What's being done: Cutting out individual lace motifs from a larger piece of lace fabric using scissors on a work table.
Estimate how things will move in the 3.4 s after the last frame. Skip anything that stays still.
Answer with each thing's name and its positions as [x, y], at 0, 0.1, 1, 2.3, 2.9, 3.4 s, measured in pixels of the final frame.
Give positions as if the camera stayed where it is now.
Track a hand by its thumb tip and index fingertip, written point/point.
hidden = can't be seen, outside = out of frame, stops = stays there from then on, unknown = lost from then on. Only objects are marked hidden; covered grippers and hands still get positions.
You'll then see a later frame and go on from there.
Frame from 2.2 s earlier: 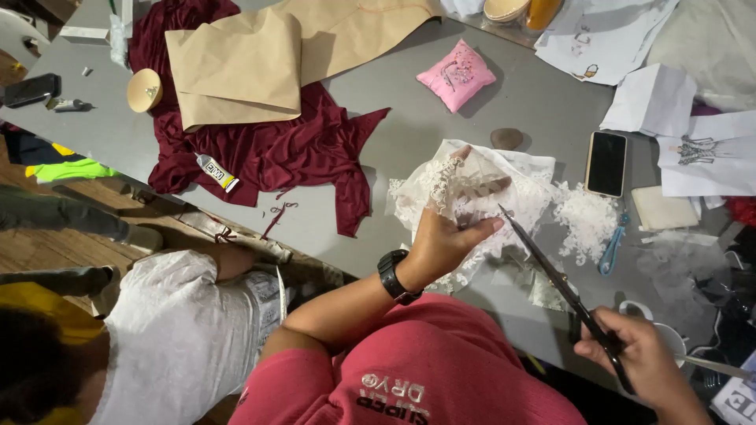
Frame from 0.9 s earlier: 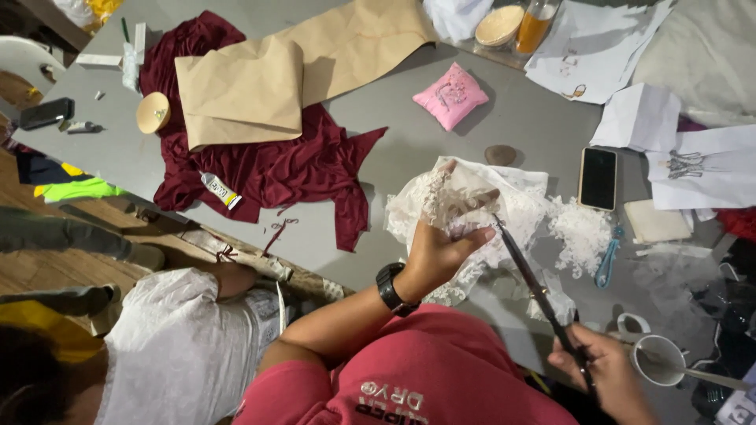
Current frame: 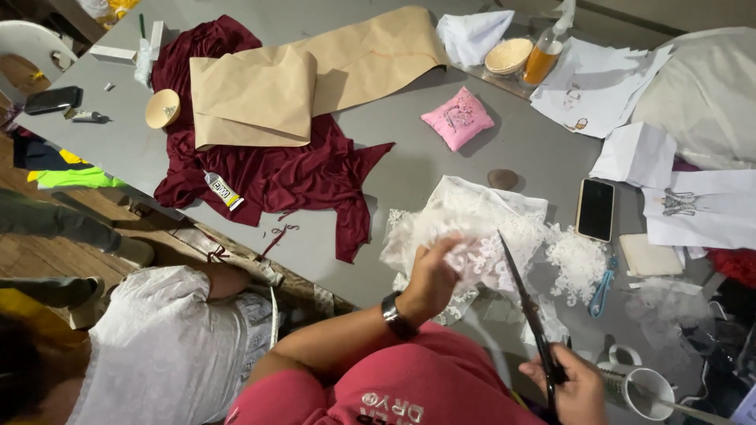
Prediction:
large black scissors: [530, 312] [536, 311] [567, 333] [536, 304] [524, 304] [519, 305]
white lace fabric piece: [463, 250] [459, 247] [454, 252] [449, 234] [445, 243] [446, 243]
left hand: [461, 244]/[475, 240] [435, 230]/[472, 247] [491, 257]/[504, 222] [482, 235]/[465, 198] [479, 242]/[460, 204] [467, 257]/[476, 226]
right hand: [523, 366]/[539, 365] [527, 365]/[551, 364] [558, 379]/[590, 386] [514, 340]/[554, 356] [506, 343]/[543, 365] [496, 350]/[539, 370]

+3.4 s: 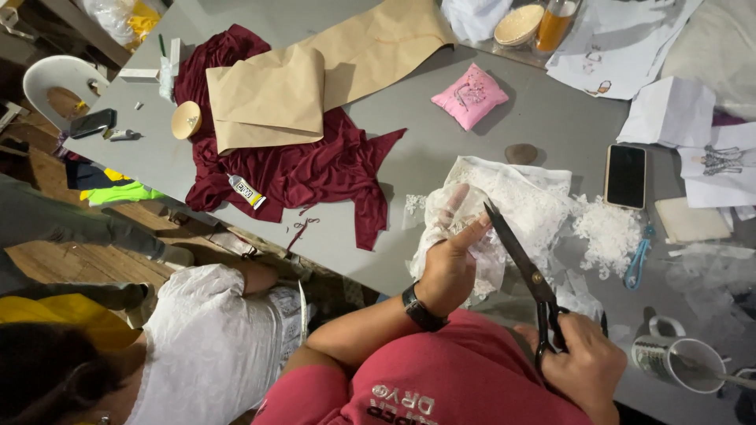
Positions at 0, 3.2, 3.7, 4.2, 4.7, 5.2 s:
large black scissors: [537, 280] hidden [505, 210] [615, 224] [509, 279] [521, 280]
white lace fabric piece: [455, 222] [370, 230] [368, 228] [401, 197] [432, 207] [443, 210]
left hand: [478, 234]/[483, 202] [376, 221]/[373, 191] [370, 219]/[374, 191] [409, 186]/[396, 161] [459, 203]/[474, 188] [467, 210]/[476, 187]

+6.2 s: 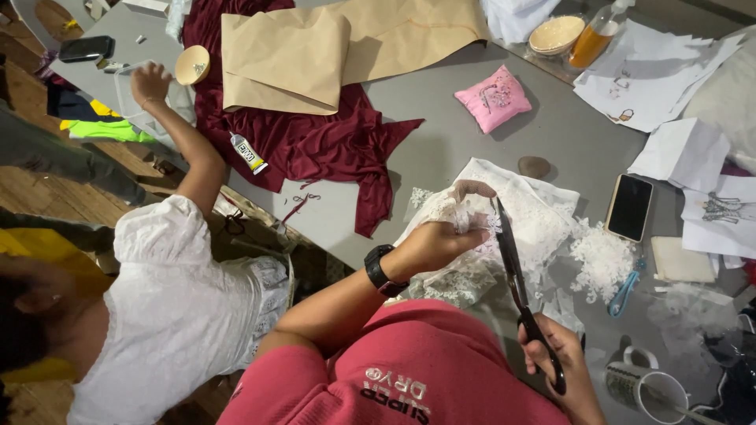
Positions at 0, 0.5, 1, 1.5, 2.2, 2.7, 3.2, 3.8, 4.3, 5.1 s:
large black scissors: [516, 286] [525, 287] [530, 290] [520, 282] [508, 278] [509, 282] [514, 288] [525, 284] [501, 277] [510, 279]
white lace fabric piece: [463, 218] [462, 220] [460, 220] [467, 212] [461, 216] [461, 216] [454, 205] [458, 210] [451, 210] [458, 203]
left hand: [485, 230]/[490, 198] [484, 236]/[498, 195] [487, 240]/[500, 210] [496, 219]/[491, 202] [491, 226]/[474, 251] [490, 216]/[479, 194] [483, 222]/[478, 176] [491, 234]/[493, 181] [487, 233]/[477, 178] [491, 230]/[483, 176]
right hand: [524, 338]/[518, 342] [537, 349]/[538, 353] [542, 354]/[548, 355] [520, 336]/[519, 341] [513, 327]/[499, 330] [508, 329]/[505, 344] [525, 343]/[518, 348] [538, 343]/[537, 349] [511, 325]/[507, 342] [506, 332]/[512, 344]

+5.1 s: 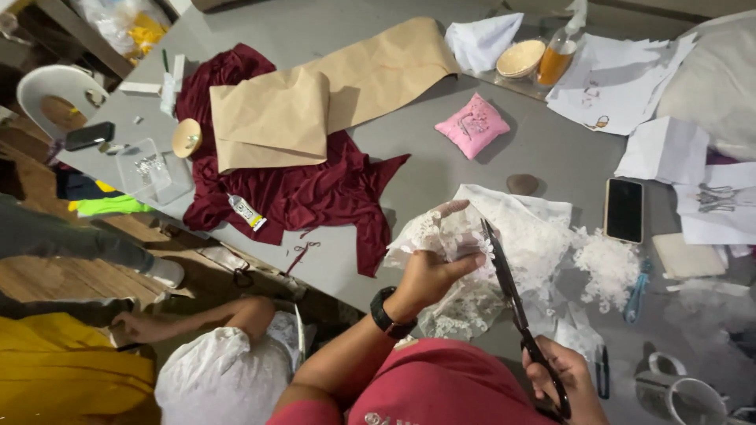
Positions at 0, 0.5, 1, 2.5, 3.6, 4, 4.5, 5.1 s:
large black scissors: [515, 301] [543, 301] [549, 310] [554, 317] [567, 316] [550, 310] [530, 302] [515, 291]
white lace fabric piece: [446, 238] [457, 237] [454, 246] [486, 254] [480, 250] [458, 244] [407, 230] [386, 230]
left hand: [482, 261]/[466, 209] [483, 259]/[491, 225] [477, 276]/[492, 214] [521, 288]/[499, 214] [510, 292]/[503, 213] [485, 283]/[480, 206] [418, 274]/[438, 212] [380, 234]/[410, 204]
right hand: [521, 358]/[530, 369] [584, 363]/[565, 356] [605, 370]/[581, 363] [582, 382]/[570, 382] [587, 381]/[593, 383] [576, 375]/[580, 377] [562, 358]/[571, 360] [542, 344]/[553, 351]

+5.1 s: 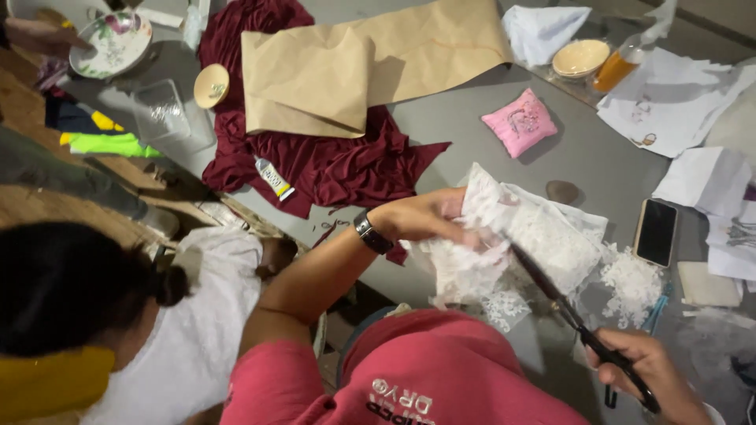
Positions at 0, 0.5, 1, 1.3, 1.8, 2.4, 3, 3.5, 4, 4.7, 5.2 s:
large black scissors: [563, 308] [556, 277] [521, 280] [510, 292] [494, 295] [491, 306] [495, 315] [546, 284] [566, 291] [480, 304] [495, 301]
white lace fabric piece: [472, 240] [499, 233] [489, 228] [477, 224] [464, 214] [430, 225] [408, 250] [432, 303] [423, 296] [393, 224] [415, 209]
left hand: [470, 245]/[498, 216] [448, 239]/[451, 240] [484, 254]/[492, 225] [450, 215]/[459, 222] [459, 204]/[478, 195] [422, 217]/[433, 212] [429, 264]/[428, 238] [422, 314]/[418, 338] [428, 302]/[436, 280] [411, 235]/[428, 215] [436, 219]/[455, 204]
right hand: [588, 365]/[597, 371] [556, 332]/[544, 342] [510, 332]/[514, 339] [496, 338]/[507, 346] [488, 346]/[504, 357] [508, 361]/[505, 357] [529, 361]/[528, 367] [569, 326]/[562, 331] [557, 338]/[565, 330] [509, 358]/[500, 354] [522, 341]/[515, 352]

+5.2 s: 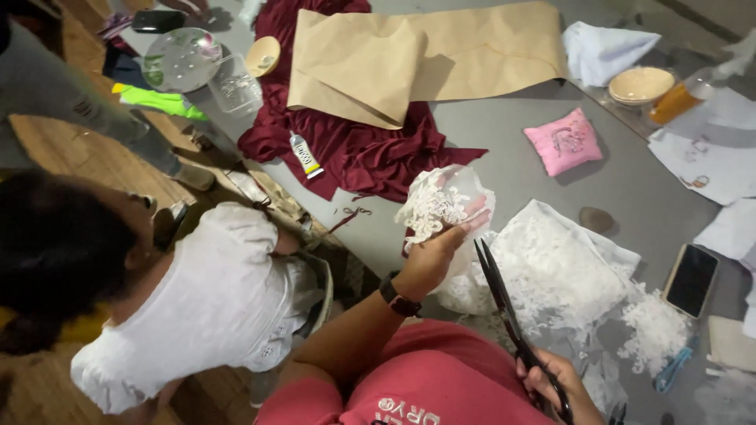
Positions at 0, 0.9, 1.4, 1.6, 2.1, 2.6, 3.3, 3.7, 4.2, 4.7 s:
large black scissors: [509, 319] [507, 312] [512, 319] [509, 317] [509, 314] [515, 322] [520, 318] [523, 308] [528, 320] [540, 323]
white lace fabric piece: [446, 210] [448, 219] [446, 219] [450, 218] [447, 215] [450, 215] [450, 216] [450, 213] [455, 219] [459, 221]
left hand: [467, 223]/[488, 212] [469, 246]/[446, 240] [466, 251]/[447, 249] [468, 252]/[444, 250] [468, 250]/[457, 248] [473, 253]/[467, 232] [468, 260]/[439, 250] [467, 260]/[463, 223] [468, 271]/[487, 228] [464, 275]/[485, 213]
right hand: [530, 365]/[520, 374] [522, 366]/[518, 371] [528, 370]/[525, 379] [529, 365]/[521, 378] [519, 365]/[525, 380] [520, 374]/[526, 381] [533, 373]/[551, 381] [542, 366]/[544, 355] [556, 373]/[564, 384] [559, 375]/[590, 379]

